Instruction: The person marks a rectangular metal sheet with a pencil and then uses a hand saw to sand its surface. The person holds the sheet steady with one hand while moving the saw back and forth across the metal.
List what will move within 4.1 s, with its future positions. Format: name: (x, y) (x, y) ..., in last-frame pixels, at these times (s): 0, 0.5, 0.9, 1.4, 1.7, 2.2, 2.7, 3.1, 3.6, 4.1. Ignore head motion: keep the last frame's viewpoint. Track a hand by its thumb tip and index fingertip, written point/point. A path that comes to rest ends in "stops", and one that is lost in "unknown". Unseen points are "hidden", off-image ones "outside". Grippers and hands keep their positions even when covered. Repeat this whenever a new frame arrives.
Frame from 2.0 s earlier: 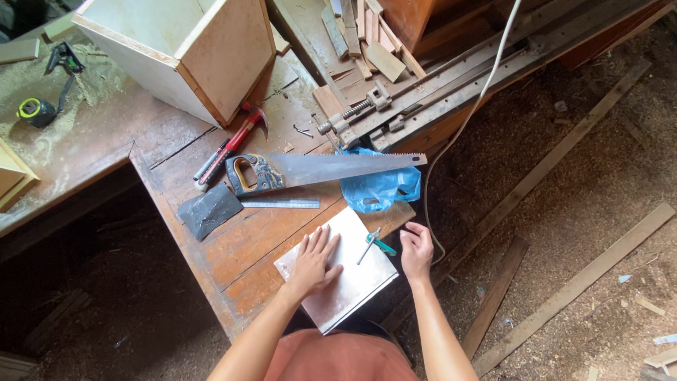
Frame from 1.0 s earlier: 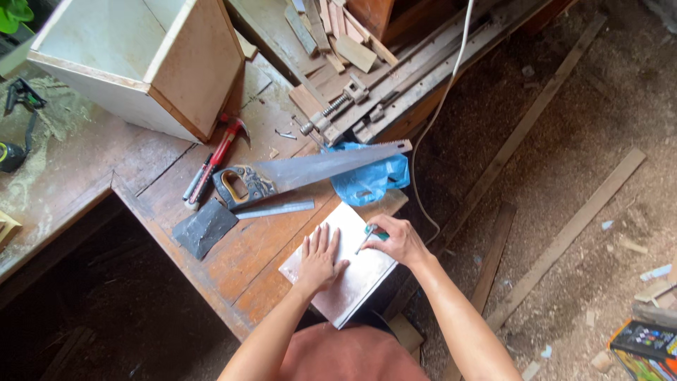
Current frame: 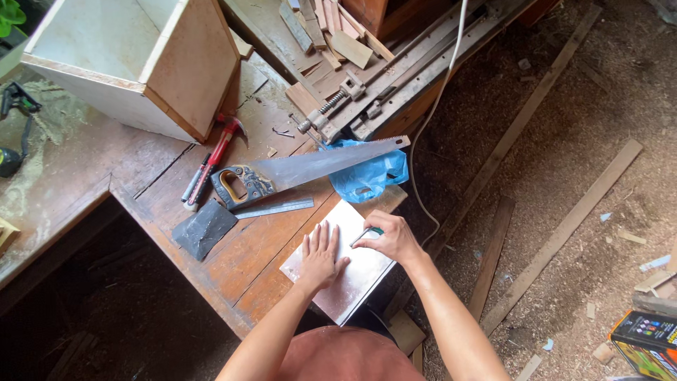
hand saw with black and yellow handle: (297, 170) (297, 170) (297, 170) (297, 170) (297, 170) (297, 170) (297, 170) (297, 170) (297, 170) (257, 177)
green clamp with metal screw handle: (371, 230) (368, 227) (367, 226) (359, 227) (357, 223) (358, 219) (357, 215) (372, 225) stops
left hand: (350, 260)/(335, 226) (350, 259)/(335, 225) (351, 259)/(335, 226) (349, 259)/(335, 225) (349, 259)/(334, 226) (350, 259)/(335, 225) (350, 259)/(333, 225) (334, 263)/(325, 233) (286, 234)/(281, 207) (265, 227)/(261, 213)
right hand: (355, 246)/(369, 229) (348, 235)/(365, 228) (346, 231)/(363, 225) (342, 232)/(357, 229) (342, 225)/(356, 225) (342, 217)/(355, 222) (344, 214)/(356, 219) (405, 214)/(405, 211) (299, 269)/(302, 271) (266, 257)/(270, 255)

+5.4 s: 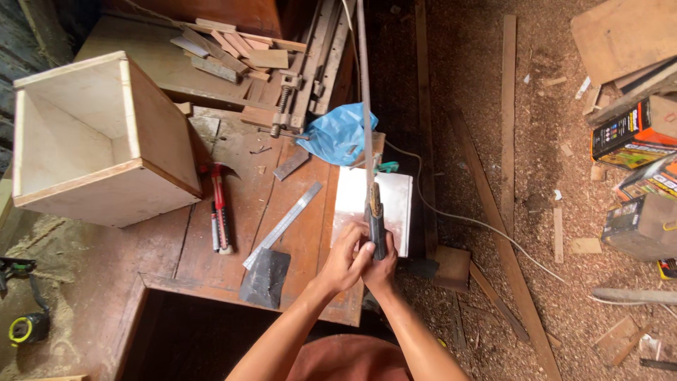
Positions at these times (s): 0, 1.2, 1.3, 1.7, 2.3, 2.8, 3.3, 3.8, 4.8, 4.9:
hand saw with black and yellow handle: (371, 164) (450, 162) (452, 160) (443, 163) (449, 152) (454, 153) (452, 159) (448, 147) (464, 177) (467, 176)
left hand: (371, 246)/(369, 235) (373, 216)/(366, 192) stops
right hand: (360, 239)/(367, 234) (417, 260)/(420, 253) (419, 257)/(422, 252) (417, 258)/(418, 253) (420, 244)/(422, 240) (421, 247)/(422, 246) (416, 247)/(417, 248) (413, 227)/(415, 227) (420, 256)/(420, 261) (419, 254)/(419, 259)

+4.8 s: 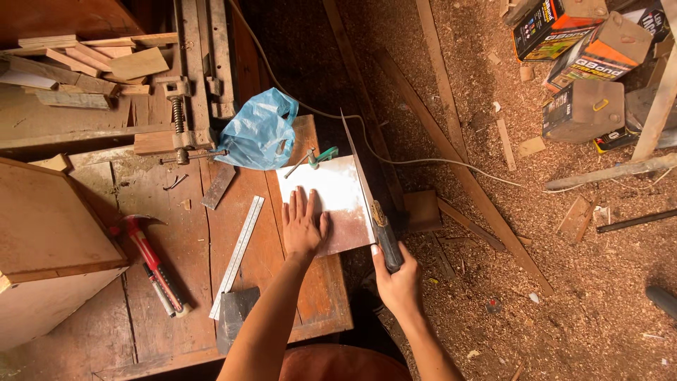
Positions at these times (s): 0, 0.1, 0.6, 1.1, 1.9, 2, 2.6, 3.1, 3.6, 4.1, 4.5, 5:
hand saw with black and yellow handle: (371, 199) (371, 198) (370, 199) (375, 188) (380, 188) (377, 189) (373, 173) (368, 170) (367, 168) (362, 166) (361, 168) (370, 195)
right hand: (376, 252)/(378, 255) (375, 250)/(377, 254) (373, 254)/(376, 262) (382, 237)/(385, 244) (393, 231)/(394, 238) (389, 233)/(392, 238) (384, 225)/(384, 227) (377, 220)/(377, 224) (377, 216)/(378, 220) (368, 211)/(369, 215) (365, 212)/(368, 215) (378, 250)/(381, 245)

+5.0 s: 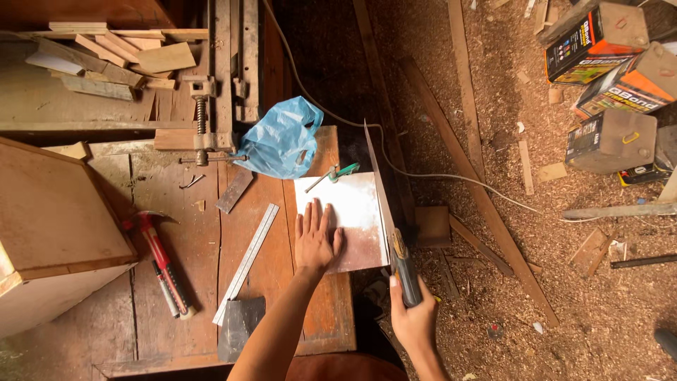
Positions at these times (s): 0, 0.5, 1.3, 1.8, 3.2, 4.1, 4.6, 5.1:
hand saw with black and yellow handle: (389, 219) (388, 227) (395, 237) (391, 237) (397, 261) (383, 195) (395, 261) (391, 248)
right hand: (393, 279)/(395, 272) (388, 295)/(390, 286) (394, 302)/(395, 305) (391, 307)/(392, 303) (398, 326)/(404, 312) (381, 244)/(381, 249) (398, 331)/(402, 324) (390, 317)/(393, 309)

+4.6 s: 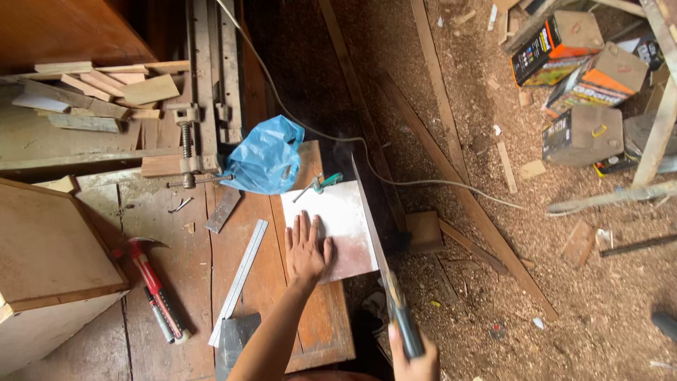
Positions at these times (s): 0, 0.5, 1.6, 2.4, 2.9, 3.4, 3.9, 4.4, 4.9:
hand saw with black and yellow handle: (384, 265) (379, 252) (377, 224) (373, 214) (383, 258) (364, 192) (369, 215) (385, 274) (368, 201)
left hand: (328, 242)/(314, 217) (329, 240)/(315, 216) (328, 239)/(316, 210) (334, 233)/(324, 207) stops
right hand: (393, 333)/(397, 326) (384, 319)/(386, 312) (378, 277)/(382, 289) (375, 264)/(381, 283) (391, 326)/(395, 343) (363, 227)/(366, 242) (365, 256)/(370, 274) (390, 336)/(392, 346) (365, 248)/(369, 262)

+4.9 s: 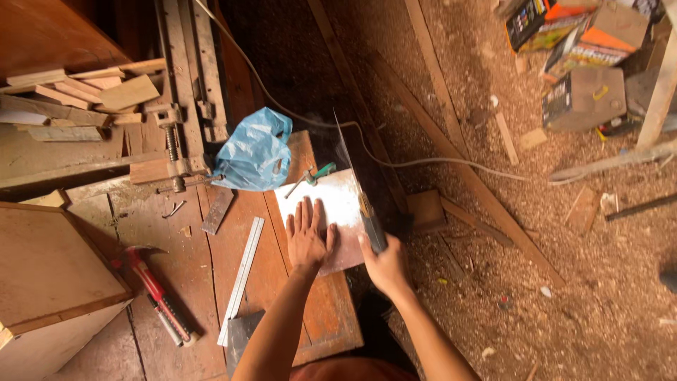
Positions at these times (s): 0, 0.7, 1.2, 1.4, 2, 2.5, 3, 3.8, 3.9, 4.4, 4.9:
hand saw with black and yellow handle: (361, 193) (361, 196) (360, 195) (365, 203) (357, 186) (372, 212) (381, 250) (385, 252) (390, 261) (363, 201) (358, 188)
right hand: (362, 241)/(367, 254) (364, 247)/(370, 260) (364, 241)/(366, 254) (371, 255)/(374, 269) (360, 224)/(362, 237) (380, 260)/(387, 280) (391, 314)/(392, 323) (396, 317)/(399, 333) (400, 318)/(407, 341) (366, 247)/(370, 262) (361, 227)/(365, 241)

